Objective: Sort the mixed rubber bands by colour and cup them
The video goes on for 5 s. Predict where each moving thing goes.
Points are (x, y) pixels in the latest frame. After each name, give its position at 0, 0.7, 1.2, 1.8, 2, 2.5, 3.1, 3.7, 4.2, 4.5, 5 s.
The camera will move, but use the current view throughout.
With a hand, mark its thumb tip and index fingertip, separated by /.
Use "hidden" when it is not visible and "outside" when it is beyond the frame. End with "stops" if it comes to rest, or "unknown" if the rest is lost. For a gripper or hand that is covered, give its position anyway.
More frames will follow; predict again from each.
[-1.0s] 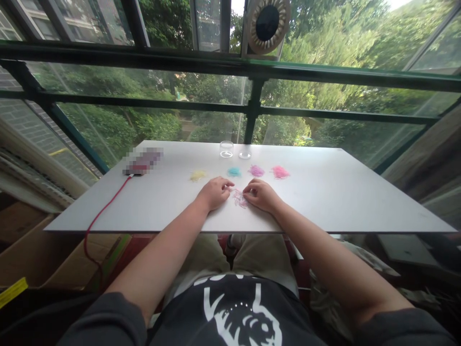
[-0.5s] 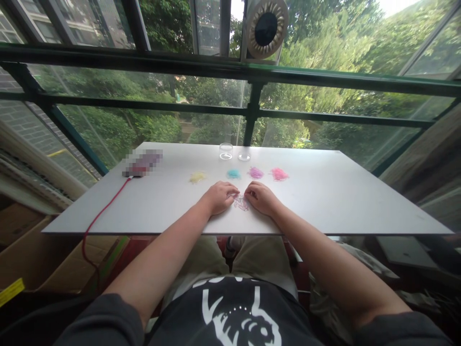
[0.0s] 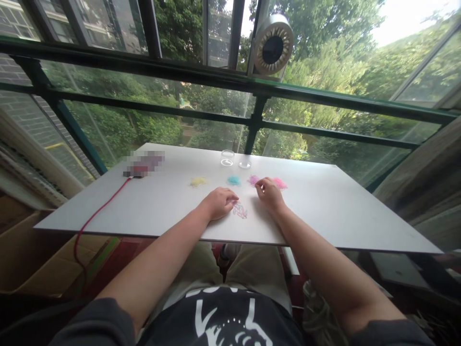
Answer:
purple rubber band: hidden hidden hidden hidden hidden hidden (242, 212) (250, 200) (257, 177) hidden hidden
left hand: (232, 203)/(239, 202) (232, 202)/(237, 201) (234, 210)/(238, 209) (236, 204)/(237, 206) (237, 205)/(236, 207) (240, 215)/(240, 216) (238, 211)/(240, 212) (236, 210)/(239, 212) (225, 199)/(232, 198) (223, 198)/(230, 197) (228, 200)/(230, 200)
right hand: (257, 186)/(255, 188) (248, 211)/(247, 207) (250, 215)/(246, 213) (255, 210)/(251, 210) (251, 215)/(249, 215) (240, 219)/(245, 219) (243, 214)/(243, 219) (252, 200)/(253, 206) (259, 174)/(258, 179) (259, 184)/(254, 184) (241, 206)/(238, 206)

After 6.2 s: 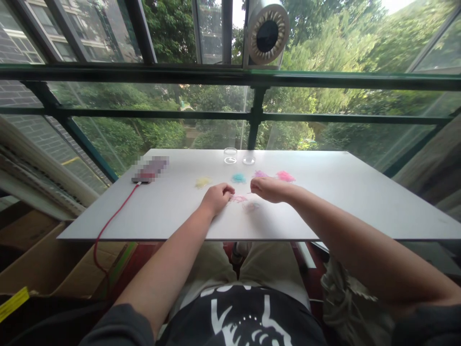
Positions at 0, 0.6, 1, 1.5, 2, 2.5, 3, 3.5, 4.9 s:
purple rubber band: (251, 192) (261, 175) hidden hidden hidden hidden hidden hidden hidden
purple rubber band: hidden hidden hidden (246, 197) (248, 191) (254, 178) hidden hidden hidden
left hand: (229, 194)/(235, 193) (232, 198)/(233, 194) (234, 199)/(233, 199) (233, 195)/(232, 195) (232, 193)/(232, 195) (231, 192)/(232, 194) (228, 190)/(232, 193) (223, 196)/(226, 195) (228, 201)/(227, 202)
right hand: (252, 191)/(253, 195) (264, 175)/(263, 177) (251, 193)/(247, 194) (250, 196)/(247, 198) (249, 190)/(249, 192) (256, 177)/(255, 179) (265, 170)/(260, 170) (260, 196)/(252, 196) (257, 197)/(254, 199)

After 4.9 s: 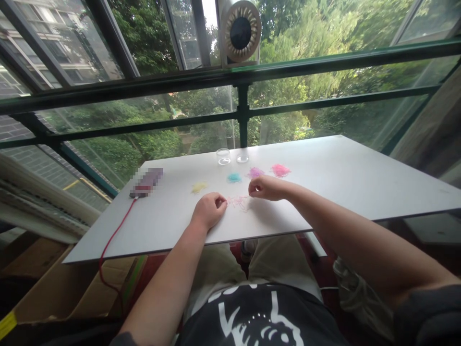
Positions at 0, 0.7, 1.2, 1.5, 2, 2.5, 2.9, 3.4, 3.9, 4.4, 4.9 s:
small bunch of pink rubber bands: hidden (233, 200) (232, 202) (234, 202) (240, 201) (242, 196) (241, 199) (242, 201) (243, 198) hidden hidden
left hand: (226, 204)/(225, 204) (225, 202)/(230, 198) (225, 205)/(226, 207) (229, 208)/(229, 207) (233, 207)/(234, 201) (238, 205)/(241, 199) (239, 205)/(239, 204) (242, 206)/(244, 202) (241, 199)/(243, 200) (239, 202)/(242, 200) (237, 201)/(241, 199)
right hand: (253, 195)/(251, 198) (241, 197)/(236, 195) (240, 195)/(233, 199) (243, 200)/(241, 200) (253, 200)/(251, 201) (250, 194)/(244, 193) (247, 195)/(244, 194) (253, 190)/(251, 191) (268, 189)/(269, 191) (272, 199)/(274, 201) (273, 196)/(275, 199)

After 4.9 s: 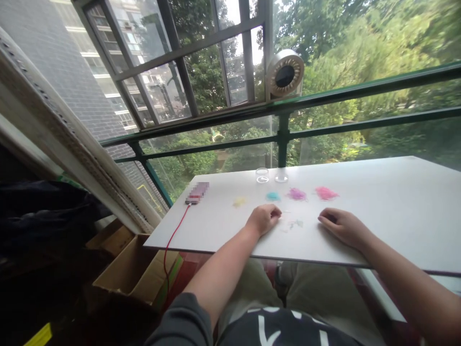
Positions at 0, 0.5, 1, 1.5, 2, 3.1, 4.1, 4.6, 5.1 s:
small bunch of pink rubber bands: hidden hidden (282, 212) (282, 213) (281, 212) (280, 210) (280, 212) (301, 188) (328, 186)
left hand: (277, 218)/(281, 216) (277, 214)/(279, 213) (279, 214)/(279, 213) (281, 214)/(280, 213) (281, 214)/(280, 213) (279, 211)/(279, 210) (281, 213)/(269, 213) (302, 190)/(293, 188) (327, 186)/(325, 184)
right hand: (318, 219)/(320, 223) (321, 218)/(322, 222) (283, 215)/(280, 213) (285, 214)/(282, 215) (290, 207)/(288, 209) (288, 213)/(287, 208) (280, 214)/(280, 215) (302, 191)/(301, 193) (329, 187)/(327, 188)

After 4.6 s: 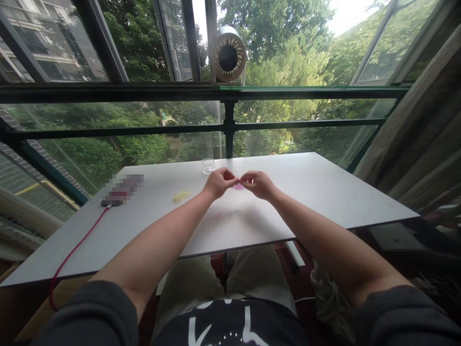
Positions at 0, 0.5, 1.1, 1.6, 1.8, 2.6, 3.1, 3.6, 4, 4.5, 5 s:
small bunch of pink rubber bands: (239, 181) (263, 177) (260, 181) hidden hidden hidden hidden hidden hidden hidden hidden
pink rubber band: hidden hidden hidden hidden hidden (226, 207) (222, 203) (223, 204) (225, 202) (256, 177) hidden
left hand: (241, 182)/(234, 180) (262, 177)/(261, 176) (252, 171)/(253, 170) (216, 213)/(214, 211) (222, 216)/(216, 218) (223, 209)/(222, 213) (222, 205)/(223, 210) (222, 205)/(223, 209) (221, 204)/(223, 206) (222, 207)/(224, 210) (221, 208)/(224, 210)
right hand: (241, 183)/(240, 185) (264, 178)/(263, 179) (271, 175)/(269, 176) (244, 208)/(240, 207) (236, 208)/(232, 210) (236, 207)/(232, 207) (228, 203)/(223, 204) (227, 203)/(224, 204) (231, 202)/(227, 203) (258, 177)/(256, 179) (256, 166)/(255, 171)

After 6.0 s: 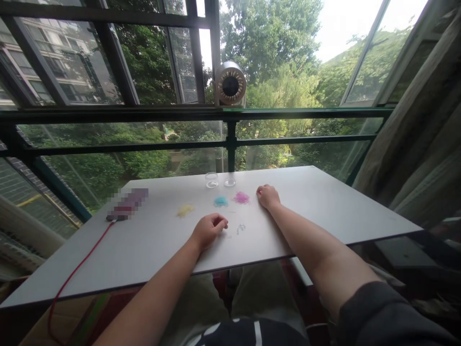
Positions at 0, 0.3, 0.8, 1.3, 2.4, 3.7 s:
left hand: (227, 222)/(227, 225) (226, 222)/(227, 225) (225, 221)/(226, 225) (219, 216)/(220, 216) (206, 210)/(206, 212) (227, 237)/(225, 239)
right hand: (258, 192)/(256, 193) (259, 191)/(256, 191) (274, 189)/(267, 187) (251, 204)/(245, 201) (234, 191)/(232, 192) (247, 222)/(246, 228)

